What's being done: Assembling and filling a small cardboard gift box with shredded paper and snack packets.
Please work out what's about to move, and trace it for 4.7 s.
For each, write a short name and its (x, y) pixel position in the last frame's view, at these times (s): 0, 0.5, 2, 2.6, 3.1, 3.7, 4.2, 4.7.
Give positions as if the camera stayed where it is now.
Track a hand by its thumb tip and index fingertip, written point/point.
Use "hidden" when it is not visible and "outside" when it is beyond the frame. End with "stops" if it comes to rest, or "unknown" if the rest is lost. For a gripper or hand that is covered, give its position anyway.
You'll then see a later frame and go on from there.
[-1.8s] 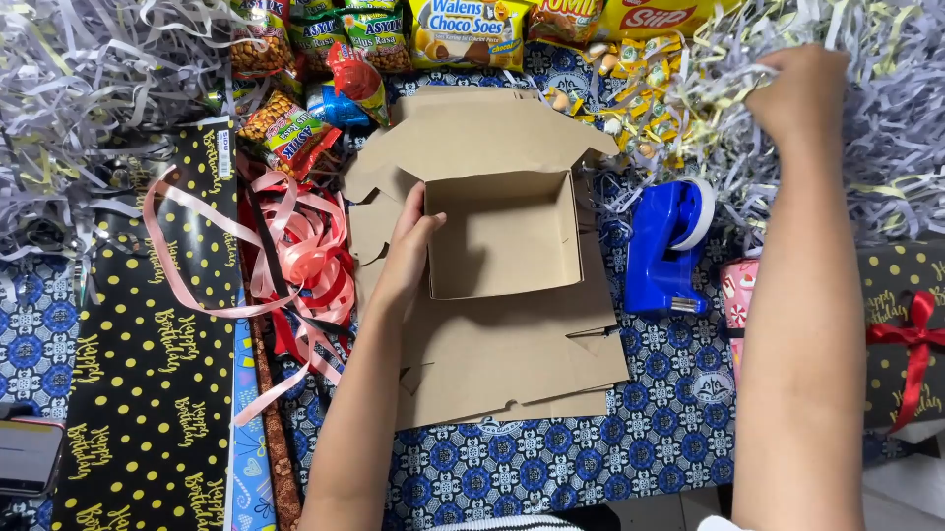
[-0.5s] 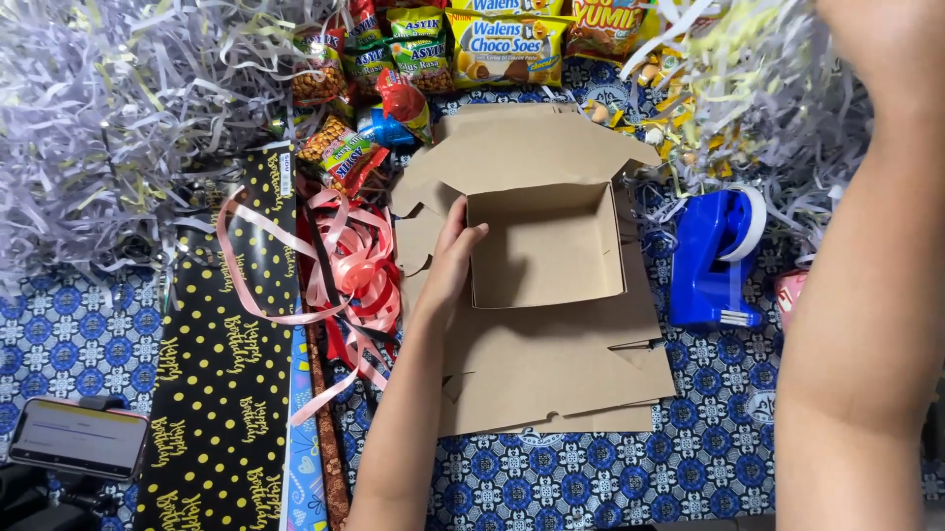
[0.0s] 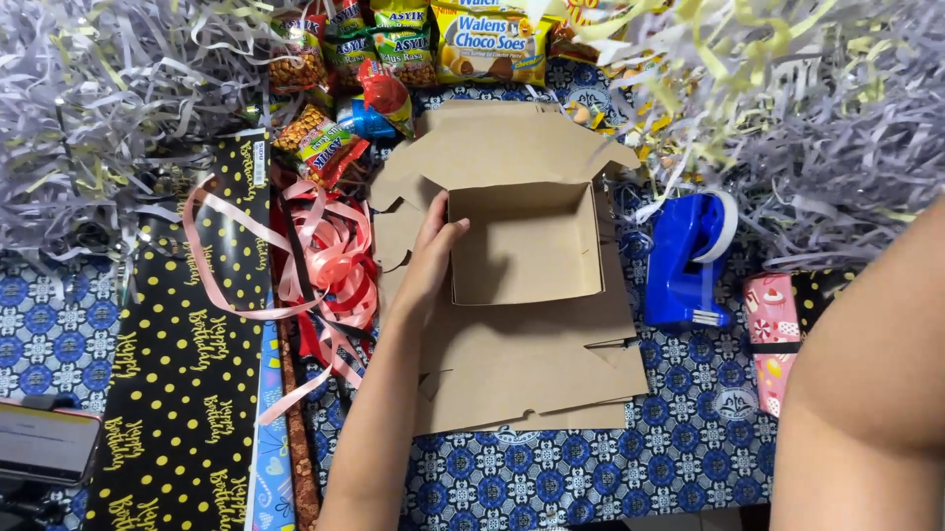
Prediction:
small brown cardboard box: (524, 242) (521, 263) (523, 251) stops
handful of shredded paper: (690, 104) (597, 156) (540, 263) (523, 255) (530, 259) (532, 250) (513, 249) (525, 258)
left hand: (464, 225)/(444, 193) (443, 221)/(432, 193) (514, 284)/(515, 250) (496, 287)/(503, 244) (503, 278)/(486, 285) (491, 281)/(507, 264) (509, 293)/(515, 280) (491, 286)/(482, 285)

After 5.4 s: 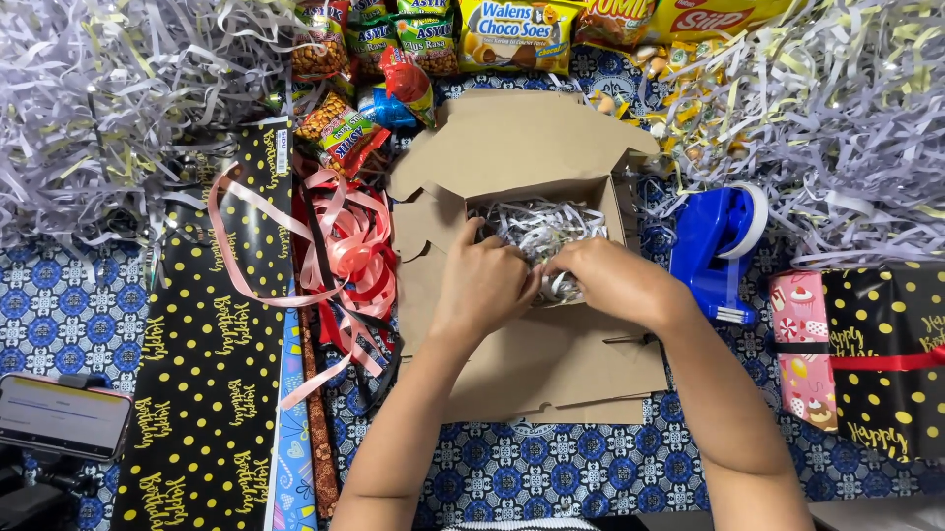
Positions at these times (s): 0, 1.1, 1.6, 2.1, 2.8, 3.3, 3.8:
left hand: (537, 272)/(517, 279) (535, 266)/(522, 257) (543, 269)/(522, 272) (535, 272)/(542, 258) (502, 248)/(516, 216) (493, 221)/(467, 197) (487, 223)/(490, 197)
right hand: (581, 278)/(554, 276) (576, 233)/(559, 214) (583, 299)/(583, 310) (583, 242)/(562, 217) (592, 269)/(571, 268) (566, 260)/(541, 270) (583, 227)/(540, 224)

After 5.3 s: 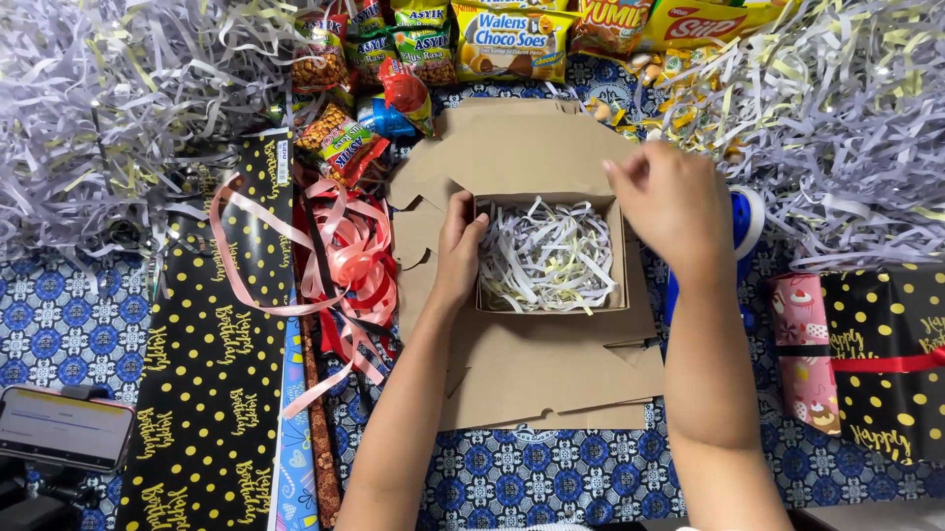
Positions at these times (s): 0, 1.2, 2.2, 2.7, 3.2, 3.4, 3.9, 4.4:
yellow Walens Choco Soes packet: (512, 44) (548, 87) (533, 245) (538, 245) (540, 236) (541, 239) (553, 236) (558, 229)
left hand: (477, 219)/(479, 196) (481, 215)/(483, 207) (487, 223)/(500, 209) (494, 223)/(495, 211) (517, 250)/(496, 200) (515, 251)/(496, 203) (520, 252)/(502, 202) (528, 241)/(478, 179)
right hand: (614, 167)/(626, 173) (587, 83)/(606, 64) (563, 244)/(590, 213) (568, 247)/(590, 235) (548, 265)/(541, 240) (545, 266)/(540, 239) (606, 217)/(622, 177) (559, 247)/(603, 165)

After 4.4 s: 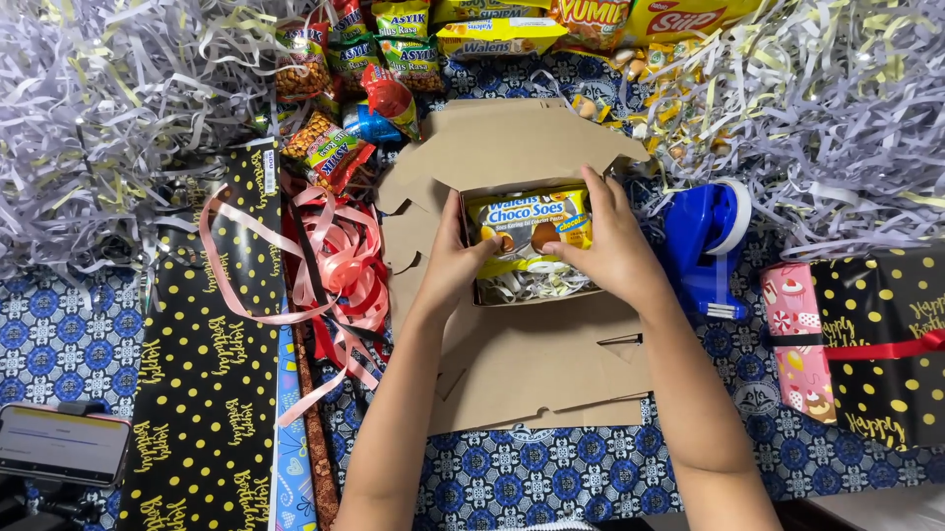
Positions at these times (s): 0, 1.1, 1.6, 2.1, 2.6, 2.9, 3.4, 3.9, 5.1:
red and green Asyik snack packet: (390, 97) (390, 97) (390, 97) (366, 58) (516, 218) (516, 232) (495, 261) (497, 263) (507, 266)
left hand: (513, 241)/(462, 181) (480, 224)/(452, 188) (385, 157)/(372, 123) (372, 86)/(374, 58) (537, 251)/(536, 212) (461, 239)/(443, 226) (491, 249)/(454, 185) (511, 262)/(480, 191) (494, 245)/(497, 199)
right hand: (546, 247)/(586, 163) (591, 201)/(610, 147) (588, 208)/(598, 147) (588, 206)/(600, 152) (518, 286)/(542, 218) (545, 242)/(565, 185) (512, 267)/(512, 240) (520, 256)/(505, 240) (517, 252)/(505, 235)

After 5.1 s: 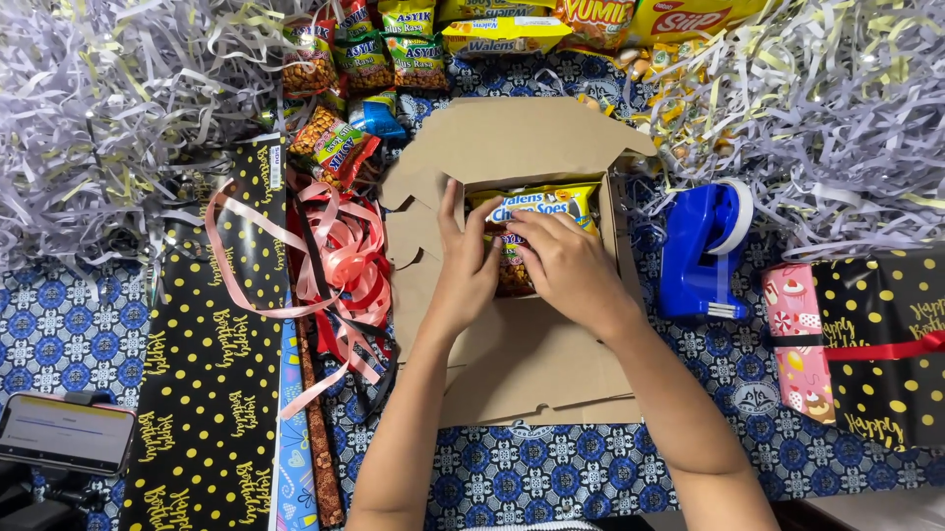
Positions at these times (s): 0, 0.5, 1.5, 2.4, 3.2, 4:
red and green Asyik snack packet: (509, 261) (516, 263) (514, 241) (507, 239) (506, 257) hidden
orange So Yumie snack packet: (596, 16) (596, 16) (596, 16) (620, 15) (577, 234) (569, 246)
left hand: (498, 240)/(501, 195) (503, 253)/(507, 237) (523, 262)/(541, 223) (524, 261)/(540, 223) (534, 283)/(528, 217) (536, 283)/(536, 196)
right hand: (520, 247)/(509, 231) (529, 255)/(513, 225) (612, 97)/(605, 56) (614, 8)/outside (576, 200)/(576, 173) (574, 226)/(575, 218)

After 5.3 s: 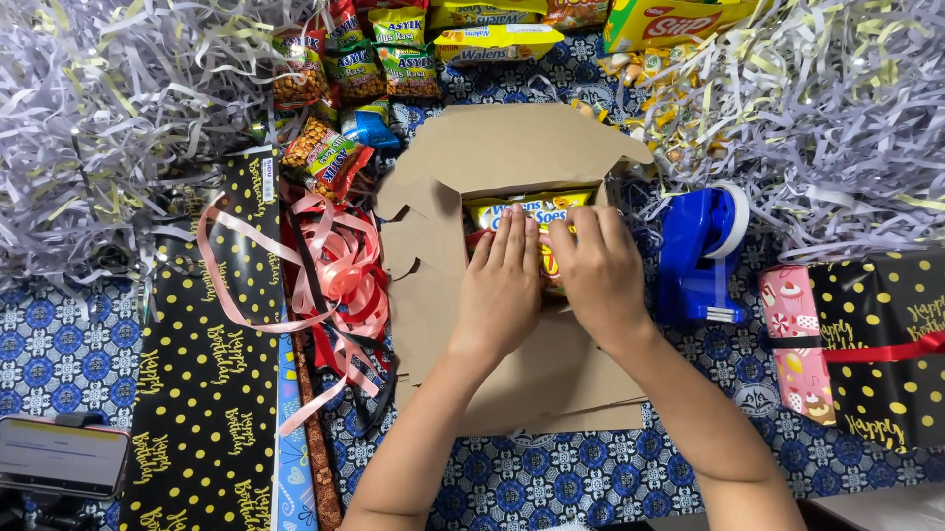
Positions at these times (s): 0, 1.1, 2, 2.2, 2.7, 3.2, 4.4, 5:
left hand: (539, 275)/(531, 223) (520, 265)/(539, 203) (497, 215)/(456, 179) (509, 220)/(464, 187) (518, 220)/(463, 189) (531, 282)/(463, 189) (463, 207)/(466, 198) (463, 205)/(466, 198)
right hand: (543, 238)/(562, 230) (554, 265)/(560, 219) (584, 221)/(587, 164) (582, 217)/(588, 169) (530, 257)/(523, 245) (529, 264)/(524, 250) (675, 95)/(632, 55) (620, 85)/(620, 56)

